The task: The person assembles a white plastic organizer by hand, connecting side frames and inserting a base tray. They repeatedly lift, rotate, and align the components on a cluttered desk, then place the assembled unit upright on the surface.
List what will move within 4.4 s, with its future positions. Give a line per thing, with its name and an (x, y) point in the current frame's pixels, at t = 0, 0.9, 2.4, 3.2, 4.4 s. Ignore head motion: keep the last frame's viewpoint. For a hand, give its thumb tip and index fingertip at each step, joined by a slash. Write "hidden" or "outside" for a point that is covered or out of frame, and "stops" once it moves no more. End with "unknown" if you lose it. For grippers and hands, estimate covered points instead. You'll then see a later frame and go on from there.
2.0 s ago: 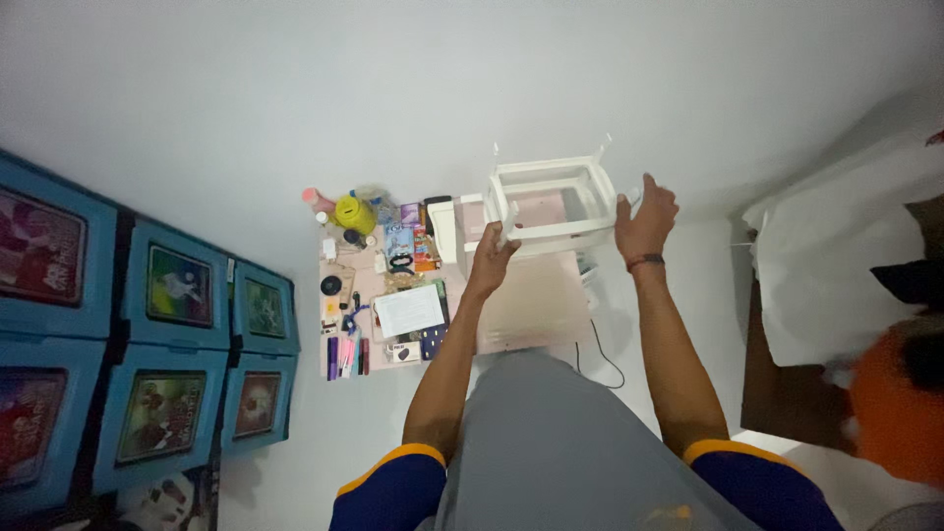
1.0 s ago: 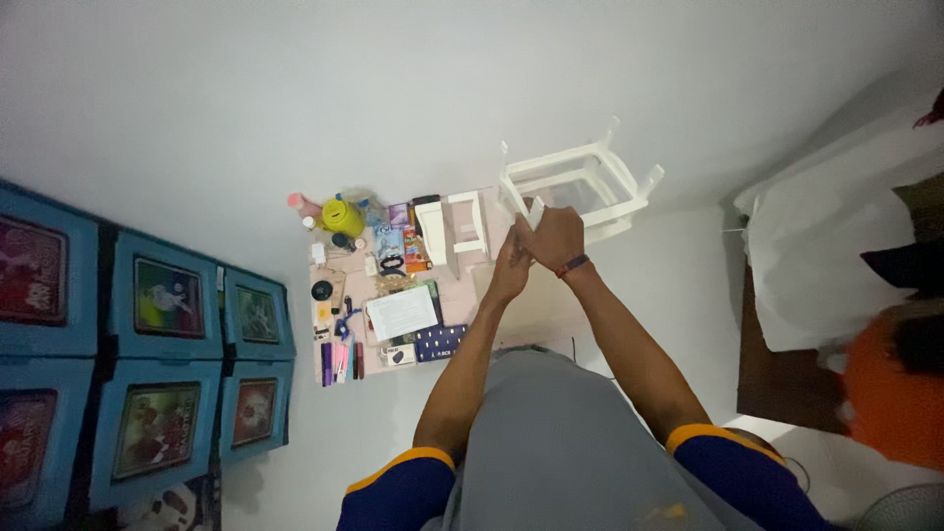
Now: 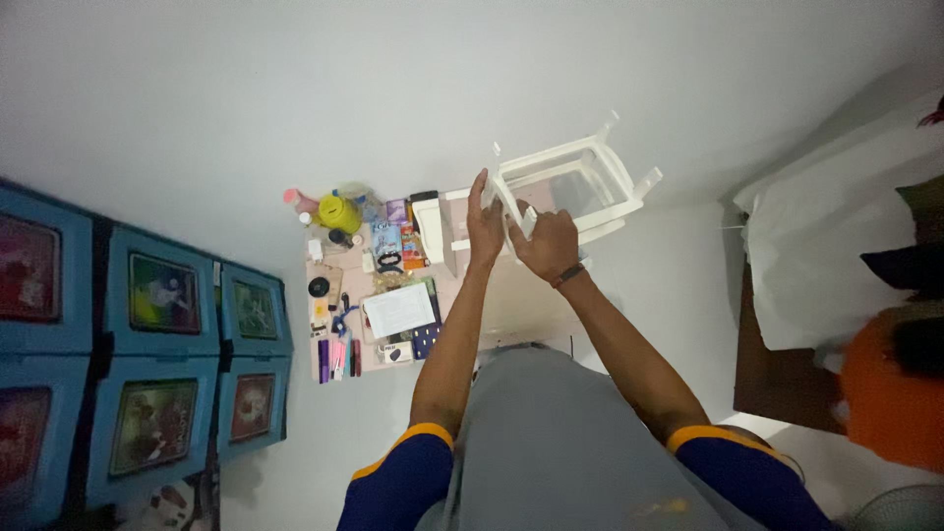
white plastic four-legged organizer frame: (566, 184) (577, 205) (564, 210) (518, 207) (514, 212)
white plastic four-legged organizer frame: (561, 202) (571, 219) (560, 226) (521, 225) (543, 213)
left hand: (496, 203)/(484, 174) (505, 203)/(504, 183) (489, 210)/(486, 188) (438, 202)/(452, 191) (544, 195)/(554, 193)
right hand: (510, 226)/(520, 203) (497, 194)/(509, 178) (507, 204)/(514, 180) (588, 193)/(581, 184) (572, 193)/(581, 168)

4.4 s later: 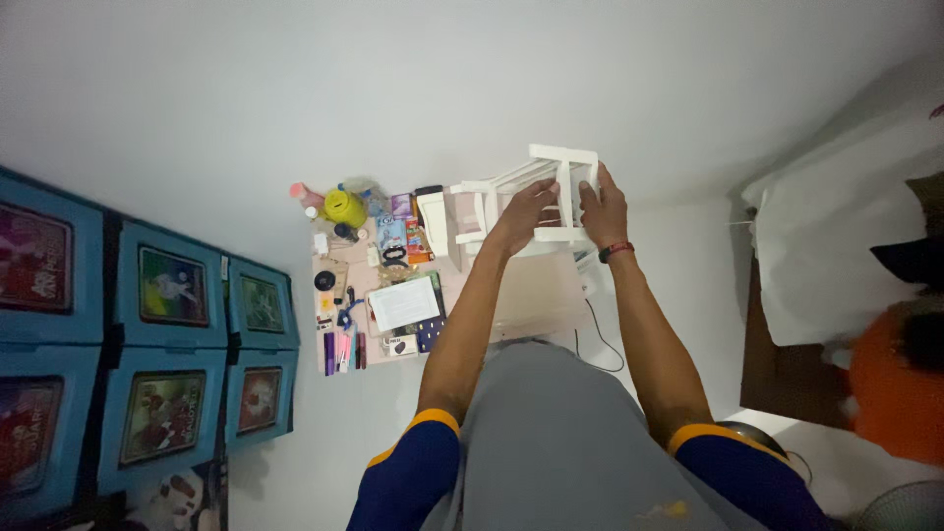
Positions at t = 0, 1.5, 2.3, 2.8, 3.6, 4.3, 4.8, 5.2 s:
white plastic four-legged organizer frame: (525, 202) (514, 214) (523, 211) (527, 211) (523, 214) (510, 215) (517, 217) (519, 216)
white plastic four-legged organizer frame: (555, 204) (540, 213) (576, 208) (580, 209) (557, 218) (606, 213) (598, 205) (580, 203)
left hand: (556, 185)/(566, 184) (555, 188)/(556, 176) (565, 193)/(570, 170) (569, 196)/(571, 174) (597, 202)/(575, 187) (537, 184)/(535, 184) (529, 204)/(526, 204) (531, 210)/(526, 206)
right hand: (584, 183)/(594, 159) (572, 188)/(568, 172) (597, 183)/(606, 160) (597, 184)/(610, 162) (604, 202)/(617, 190) (625, 189)/(642, 170) (604, 192)/(616, 170) (585, 190)/(599, 170)

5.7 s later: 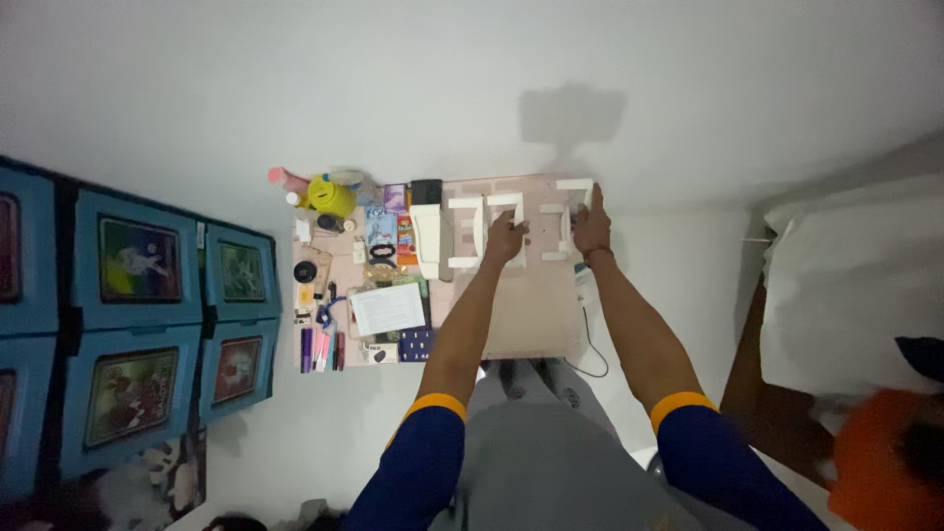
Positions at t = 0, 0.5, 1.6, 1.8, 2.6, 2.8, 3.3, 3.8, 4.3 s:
left hand: (527, 221)/(522, 210) (531, 219)/(522, 210) (535, 222)/(525, 214) (534, 222)/(524, 212) (531, 221)/(521, 212) (532, 224)/(523, 215) (533, 222)/(519, 213) (520, 219)/(511, 212) (476, 237)/(473, 227)
right hand: (584, 206)/(598, 183) (577, 211)/(591, 188) (574, 214)/(582, 198) (576, 213)/(585, 197) (576, 213)/(579, 193) (580, 213)/(584, 196) (583, 209)/(590, 199) (590, 208)/(595, 200) (597, 211)/(600, 202)

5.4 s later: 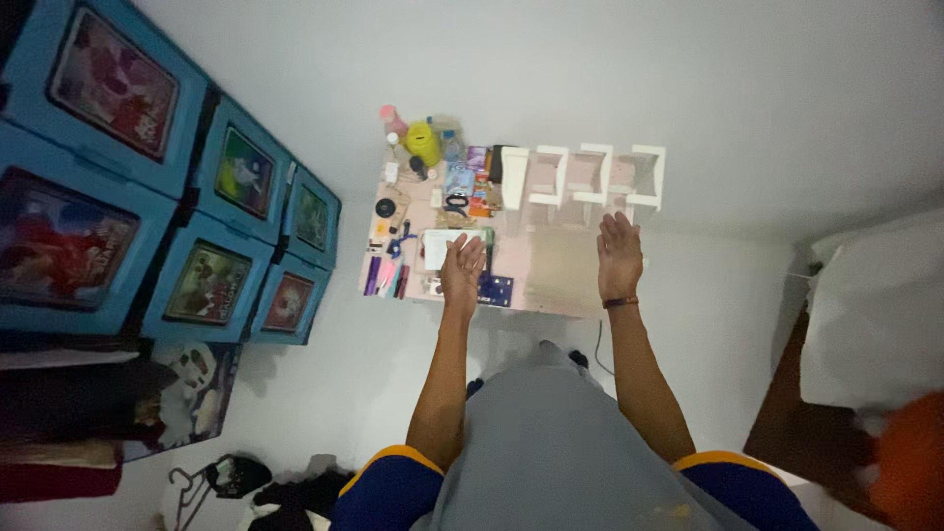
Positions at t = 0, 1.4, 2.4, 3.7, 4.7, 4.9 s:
left hand: (448, 246)/(465, 237) (394, 310)/(421, 294) (334, 333)/(364, 312) (390, 283)/(416, 271) (439, 252)/(460, 239) (449, 235)/(470, 223)
right hand: (636, 231)/(616, 216) (615, 317)/(587, 297) (586, 356)/(563, 327) (621, 324)/(598, 297) (686, 251)/(653, 235) (693, 234)/(660, 219)

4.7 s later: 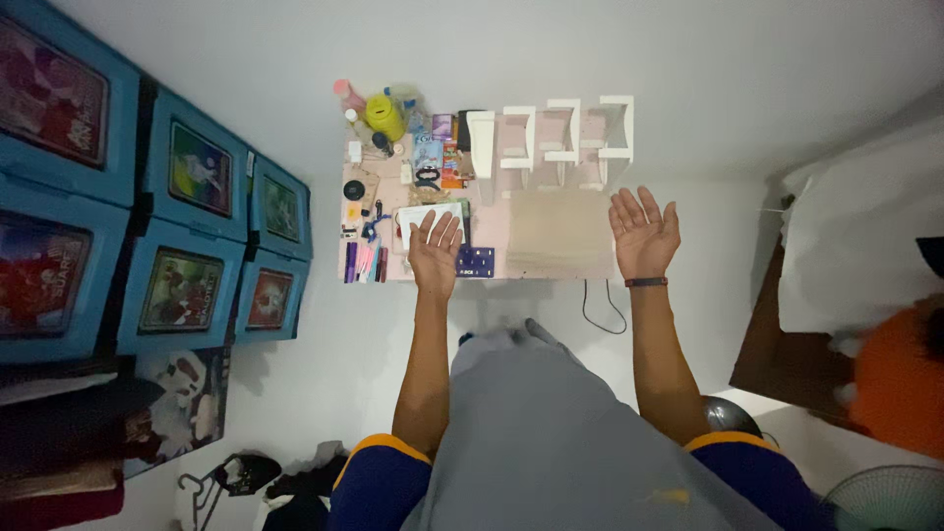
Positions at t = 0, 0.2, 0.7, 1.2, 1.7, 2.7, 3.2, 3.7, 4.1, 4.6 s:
white plastic four-legged organizer frame: (562, 140) (562, 140) (562, 140) (562, 140) (562, 140) (571, 126) (572, 123) (587, 78) (575, 46) (558, 36)
white plastic four-legged organizer frame: (612, 139) (612, 139) (612, 139) (612, 139) (612, 139) (623, 124) (625, 115) (680, 61) (683, 22) (664, 12)
left hand: (410, 227)/(433, 211) (419, 207)/(442, 192) (450, 130)/(473, 122) (500, 108)/(518, 104) (523, 117)/(536, 113) (593, 128)/(580, 109) (594, 123)/(583, 122) (593, 84)/(582, 80) (564, 48)/(559, 49) (563, 50)/(555, 39)
right hand: (675, 203)/(639, 188) (681, 185)/(646, 170) (702, 126)/(668, 114) (725, 94)/(690, 88) (719, 80)/(685, 80) (636, 109)/(647, 105) (631, 105)/(629, 106) (690, 40)/(689, 45) outside/(699, 5) (673, 3)/outside

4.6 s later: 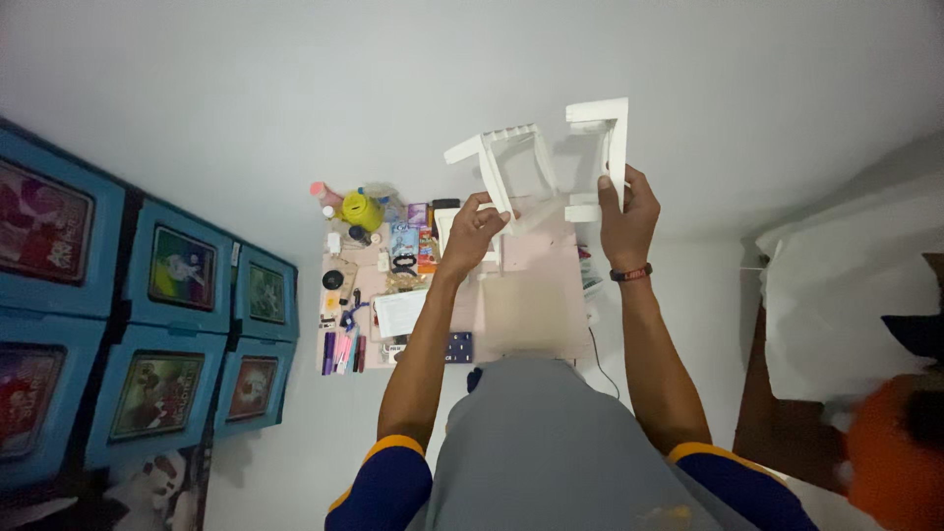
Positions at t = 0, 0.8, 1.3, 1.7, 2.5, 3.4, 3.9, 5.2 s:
white plastic four-legged organizer frame: (606, 162) (565, 163) (564, 163) (569, 155) (563, 159) (557, 158) (545, 165) (555, 190)
left hand: (509, 216)/(502, 202) (511, 222)/(503, 202) (513, 223)/(507, 204) (509, 225)/(503, 205) (511, 228)/(504, 209) (514, 232)/(503, 204) (479, 193)/(495, 186) (497, 204)/(523, 223)
right hand: (605, 180)/(610, 167) (553, 198)/(564, 176) (547, 202)/(559, 180) (546, 204)/(562, 177) (542, 208)/(557, 180) (537, 216)/(551, 189) (529, 224)/(544, 198) (535, 202)/(531, 211)

